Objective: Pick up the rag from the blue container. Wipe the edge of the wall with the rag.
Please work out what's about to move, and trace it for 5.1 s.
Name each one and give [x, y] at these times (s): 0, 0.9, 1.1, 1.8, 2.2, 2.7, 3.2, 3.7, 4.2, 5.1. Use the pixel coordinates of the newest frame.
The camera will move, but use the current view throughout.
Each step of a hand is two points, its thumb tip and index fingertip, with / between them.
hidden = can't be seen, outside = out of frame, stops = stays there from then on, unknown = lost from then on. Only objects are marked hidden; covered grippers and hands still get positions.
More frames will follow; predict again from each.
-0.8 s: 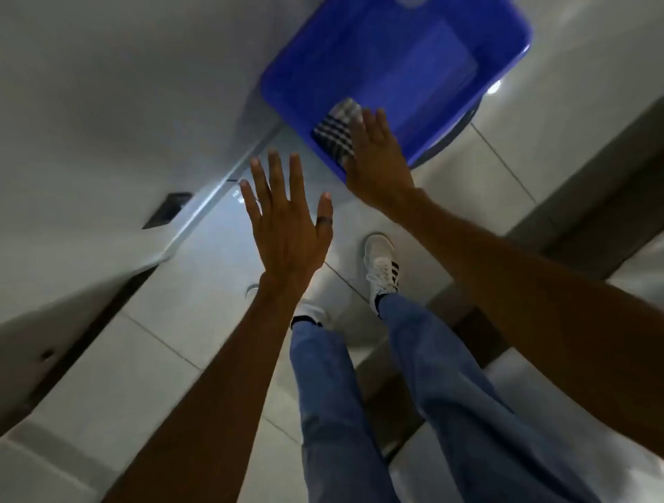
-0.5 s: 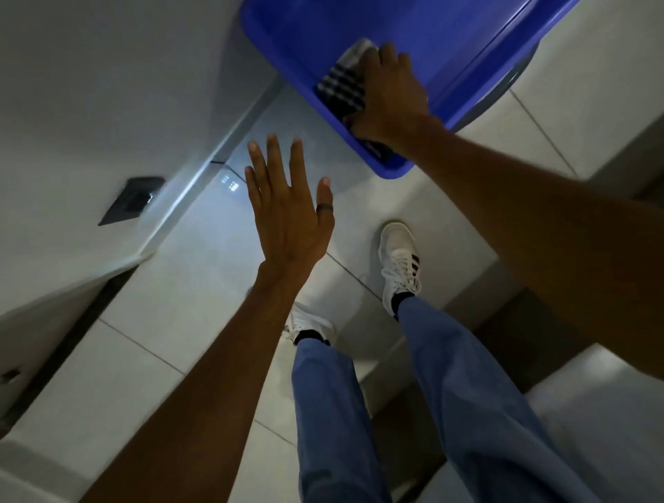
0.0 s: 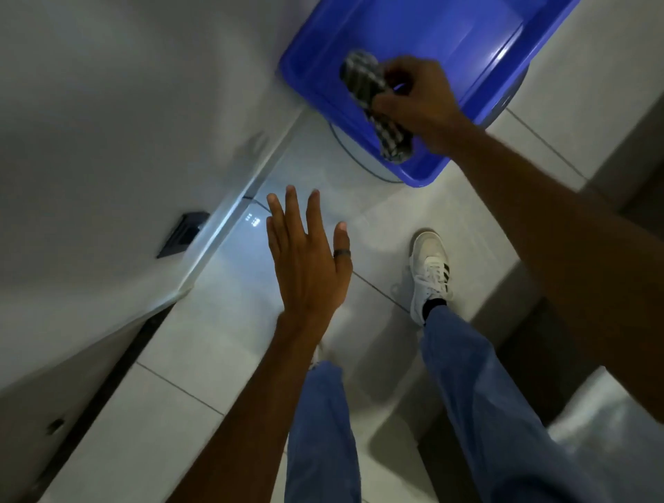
black and white checkered rag: [376, 106] [304, 180] [278, 159] [253, 195] [298, 124] [254, 191] [317, 98] [280, 143] [264, 168] [191, 286]
left hand: [341, 221]/[308, 190] [278, 181]/[264, 143] [282, 177]/[281, 136] [265, 161]/[279, 128] [271, 156]/[287, 121] [270, 157]/[282, 120] [270, 154]/[283, 120] [264, 158]/[280, 122] [236, 196]/[251, 160] [183, 252]/[180, 227]
right hand: [376, 99]/[372, 84] [318, 177]/[299, 168] [290, 161]/[287, 148] [247, 202]/[262, 189] [293, 130]/[306, 120] [243, 197]/[262, 183] [304, 110]/[314, 101] [273, 151]/[293, 137] [258, 172]/[278, 160] [181, 292]/[204, 275]

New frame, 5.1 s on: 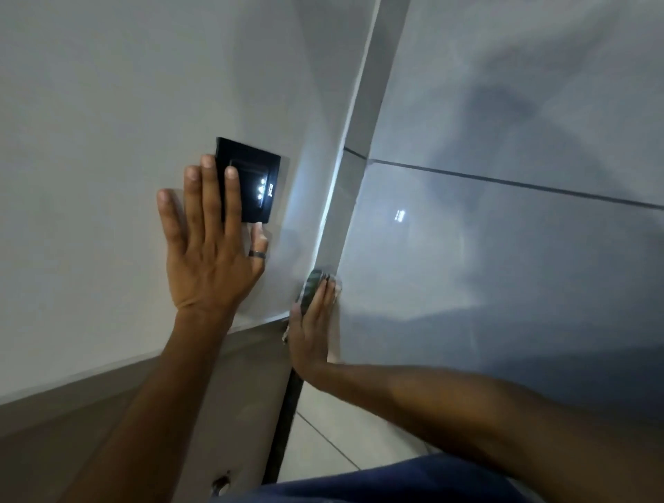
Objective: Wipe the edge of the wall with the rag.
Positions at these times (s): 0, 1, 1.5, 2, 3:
black and white checkered rag: [314, 295] [324, 266] [360, 108] [341, 184] [380, 267]
left hand: [252, 219]/[217, 165] [249, 222]/[213, 170] [249, 219]/[213, 168] [250, 221]/[213, 169] [345, 210]/[315, 164]
right hand: [299, 302]/[327, 278] [306, 274]/[335, 248] [348, 124]/[373, 103] [323, 197]/[352, 175] [361, 259]/[348, 244]

